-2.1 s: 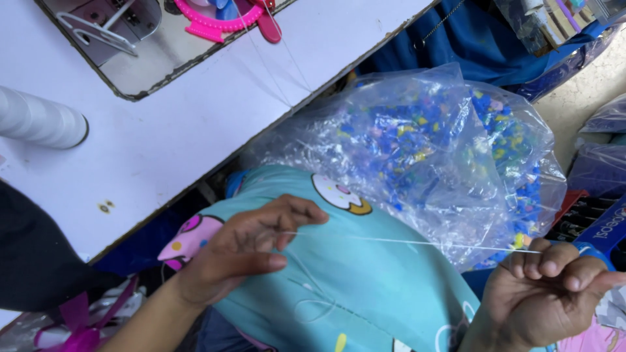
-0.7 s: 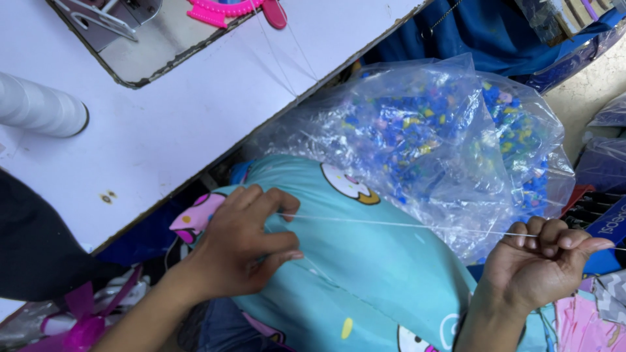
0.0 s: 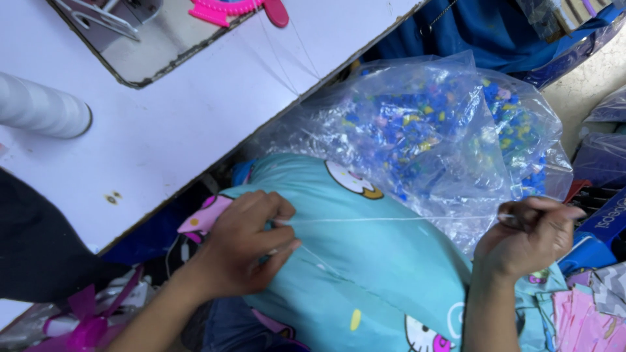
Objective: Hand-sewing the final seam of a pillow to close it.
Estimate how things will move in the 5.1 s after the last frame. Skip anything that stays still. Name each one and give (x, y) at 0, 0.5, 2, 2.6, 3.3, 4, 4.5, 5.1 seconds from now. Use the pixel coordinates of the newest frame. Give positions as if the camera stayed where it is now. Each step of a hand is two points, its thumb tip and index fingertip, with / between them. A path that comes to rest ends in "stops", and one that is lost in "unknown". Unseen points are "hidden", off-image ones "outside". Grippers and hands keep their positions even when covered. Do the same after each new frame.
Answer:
turquoise cartoon-print pillow: (347, 260) (344, 265) (332, 246) (333, 247) (335, 248) stops
sewing needle: (572, 212) hidden (354, 280) (357, 285) (357, 298) (353, 299) stops
white sewing thread: (386, 219) (303, 228) (325, 211) (326, 212) stops
left hand: (295, 240)/(283, 243) (288, 231)/(267, 234) (309, 188)/(276, 207) (307, 188)/(270, 207) stops
right hand: (571, 212)/(528, 207) (402, 191)/(348, 132) (377, 280)/(354, 274) (371, 294)/(369, 288) (364, 303)/(367, 308) (360, 308)/(365, 312) stops

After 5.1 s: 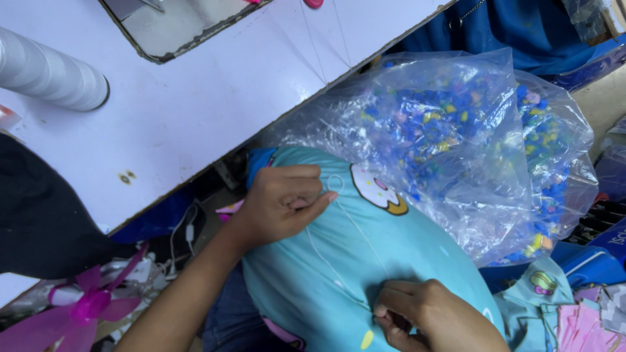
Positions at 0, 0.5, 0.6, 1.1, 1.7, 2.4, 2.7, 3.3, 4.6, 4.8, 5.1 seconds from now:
turquoise cartoon-print pillow: (360, 260) (361, 262) (360, 260) (408, 257) (413, 273) (420, 279) (401, 260) (441, 307) hidden hidden (390, 246)
sewing needle: (367, 306) (347, 292) (337, 284) hidden hidden hidden hidden outside outside outside outside
white sewing thread: (352, 221) (352, 225) (351, 223) (355, 236) hidden hidden hidden (517, 295) (445, 198) (438, 195) (443, 243)
left hand: (333, 193)/(291, 209) (332, 193)/(291, 211) (331, 192)/(286, 210) (337, 196)/(286, 208) (332, 205)/(284, 218) (307, 217)/(272, 221) (295, 205)/(316, 198) (475, 338)/(475, 284) unknown
right hand: (379, 319)/(382, 325) (359, 309)/(363, 314) (357, 304)/(340, 293) (344, 285)/(332, 278) (352, 304)/(336, 290) (401, 331)/(390, 307) (473, 309)/(445, 307) outside outside outside outside

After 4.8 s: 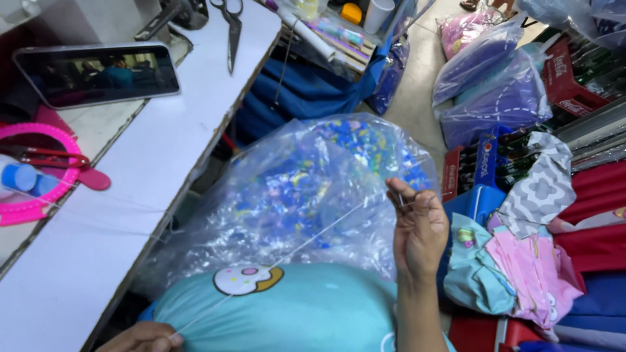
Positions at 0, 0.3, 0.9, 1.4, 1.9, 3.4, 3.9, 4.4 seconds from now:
turquoise cartoon-print pillow: hidden (291, 319) outside outside outside outside outside outside
sewing needle: (401, 200) (410, 208) outside outside outside outside outside outside
white sewing thread: (284, 260) (306, 297) (225, 341) (225, 328) (230, 330) (225, 331) outside outside
right hand: (424, 197)/(416, 202) (422, 197)/(416, 203) outside outside outside outside outside outside

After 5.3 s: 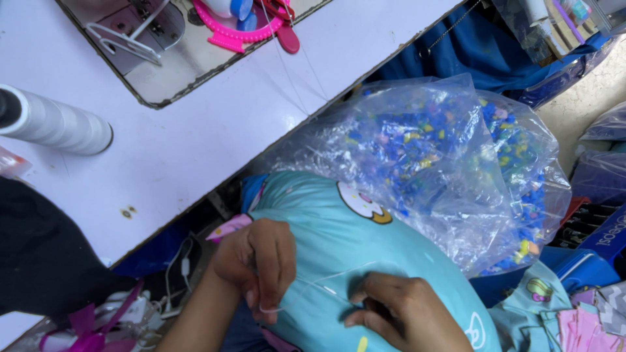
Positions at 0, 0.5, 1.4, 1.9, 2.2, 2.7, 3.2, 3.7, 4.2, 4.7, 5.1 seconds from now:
turquoise cartoon-print pillow: (357, 276) (355, 276) (353, 275) (357, 278) (360, 278) (360, 279) (362, 279) (368, 284) (371, 287) (371, 288) (368, 281)
sewing needle: (337, 295) (331, 292) (334, 293) (337, 293) (335, 289) (337, 293) (341, 291) (344, 301) (414, 293) (598, 269) (620, 247)
white sewing thread: (323, 279) (310, 288) (326, 288) (328, 287) (328, 286) (330, 288) (338, 293) (348, 299) (361, 306) (413, 240) (434, 225)
left hand: (255, 307)/(271, 311) (244, 301)/(276, 309) (317, 288)/(329, 288) (323, 292)/(319, 288) (332, 291)/(327, 289) (341, 294)/(332, 291) (340, 287)/(330, 292) (348, 309)/(350, 286) (341, 328)/(343, 325) (288, 239)/(276, 228) (270, 235)/(289, 173)
right hand: (347, 318)/(354, 306) (365, 345)/(364, 338) (350, 326)/(374, 325) (356, 311)/(365, 310) (348, 307)/(355, 306) (348, 311)/(352, 305) (347, 310)/(348, 305) (345, 298)/(342, 300) (416, 291)/(413, 291) (591, 265)/(579, 262) (623, 245)/(615, 246)

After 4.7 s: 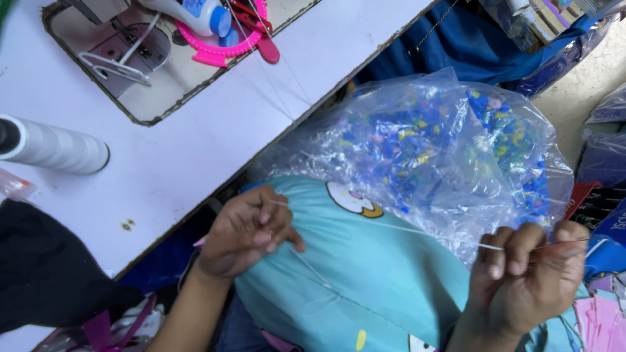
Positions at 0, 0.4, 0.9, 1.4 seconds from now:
sewing needle: (572, 242) (604, 222) hidden hidden
white sewing thread: (391, 227) (416, 213) (418, 215) (418, 235)
left hand: (269, 233)/(259, 225) (255, 232)/(271, 172) (281, 227)/(277, 238) (280, 229)/(284, 245)
right hand: (569, 239)/(558, 237) (610, 220)/(601, 221) (595, 231)/(593, 252) (621, 243)/(613, 253)

